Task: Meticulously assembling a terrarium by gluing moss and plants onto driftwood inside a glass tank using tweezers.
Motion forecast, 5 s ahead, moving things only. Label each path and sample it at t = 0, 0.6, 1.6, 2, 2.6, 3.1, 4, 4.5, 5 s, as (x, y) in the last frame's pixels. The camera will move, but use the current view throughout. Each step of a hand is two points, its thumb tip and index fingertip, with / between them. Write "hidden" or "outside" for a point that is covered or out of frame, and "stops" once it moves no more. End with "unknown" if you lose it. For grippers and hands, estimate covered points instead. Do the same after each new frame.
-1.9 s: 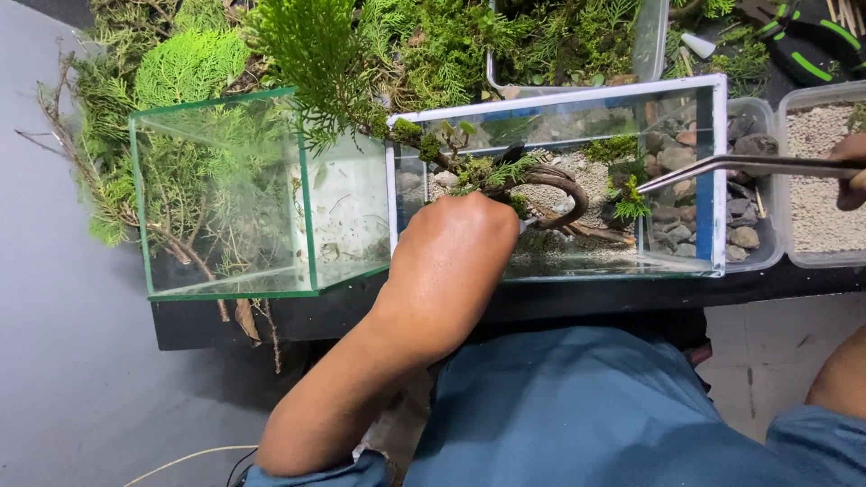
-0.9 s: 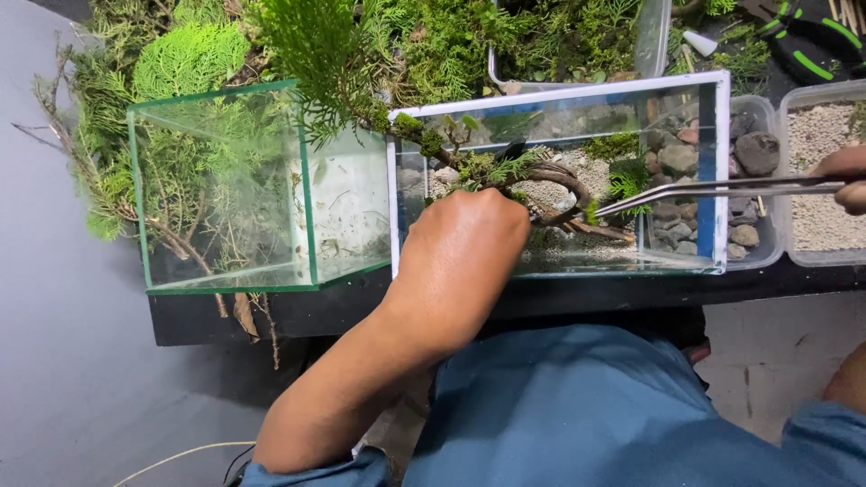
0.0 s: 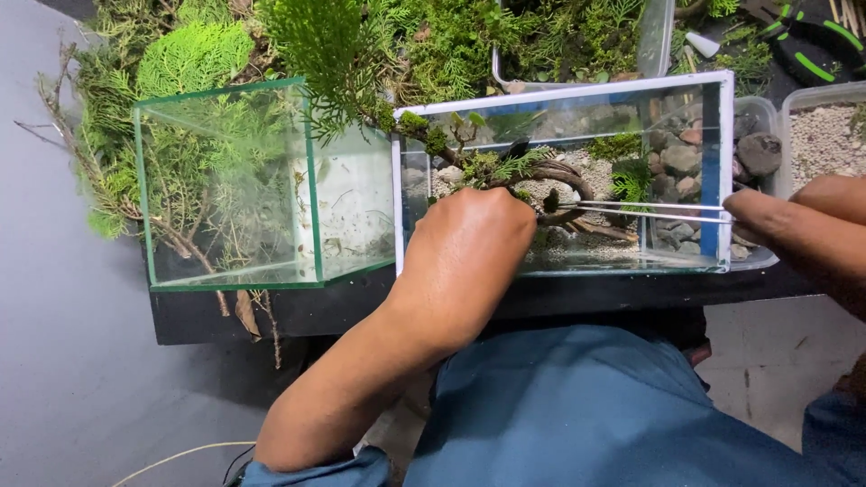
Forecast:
long metal tweezers: (683, 211) (667, 214) (644, 214) (640, 216) (635, 214) (641, 219) (638, 215) (625, 220) (622, 229)
small white glue bottle: hidden hidden hidden (518, 230) (498, 236) (500, 241) (431, 264) stops
small green moss tuft: (551, 203) (545, 206) (537, 210) stops
left hand: (476, 249)/(484, 257) (487, 249)/(493, 259) (469, 259)/(481, 263) (466, 254)/(478, 266) (446, 277)/(460, 279) (451, 283)/(460, 282) (428, 290)/(421, 256) stops
right hand: (768, 281)/(739, 189) (763, 254)/(708, 204) (737, 235)/(680, 194) (738, 243)/(672, 195) (741, 235)/(668, 185) (740, 243)/(677, 195) (748, 241)/(677, 192) (723, 235)/(678, 205) (716, 252)/(662, 210)

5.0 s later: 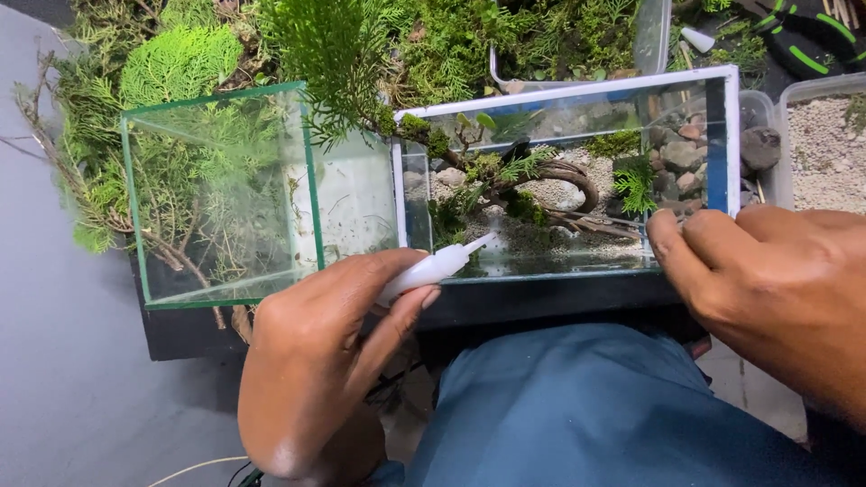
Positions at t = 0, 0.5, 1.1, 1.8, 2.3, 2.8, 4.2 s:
long metal tweezers: (620, 227) (613, 232) (633, 241) (631, 244) (749, 138) (833, 62) (797, 9)
small white glue bottle: (426, 272) (425, 271) (427, 270) (426, 269) (411, 260) (344, 272) (336, 308)
left hand: (428, 296)/(418, 262) (426, 297)/(416, 266) (428, 298)/(418, 264) (428, 294)/(417, 264) (411, 285)/(400, 253) (378, 287)/(337, 253) (375, 307)/(366, 279)
right hand: (714, 248)/(659, 207) (714, 253)/(654, 219) (723, 257)/(684, 218) (731, 264)/(677, 222) unknown

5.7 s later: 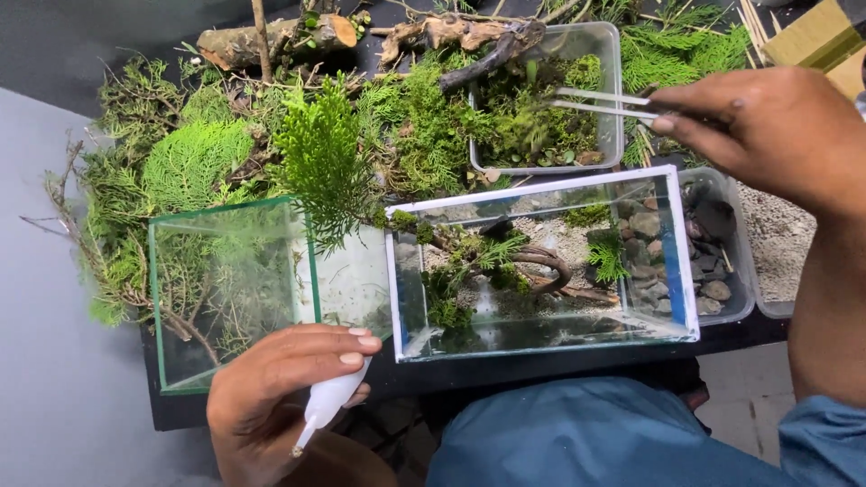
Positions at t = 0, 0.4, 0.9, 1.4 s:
long metal tweezers: (625, 104) (663, 79) (687, 63) (717, 72)
yellow-green moss clump: (585, 70) (585, 70) (586, 55) (609, 51)
right hand: (664, 128)/(659, 90) (687, 96)/(696, 81) (722, 86)/(724, 58) (762, 104)/(746, 84)

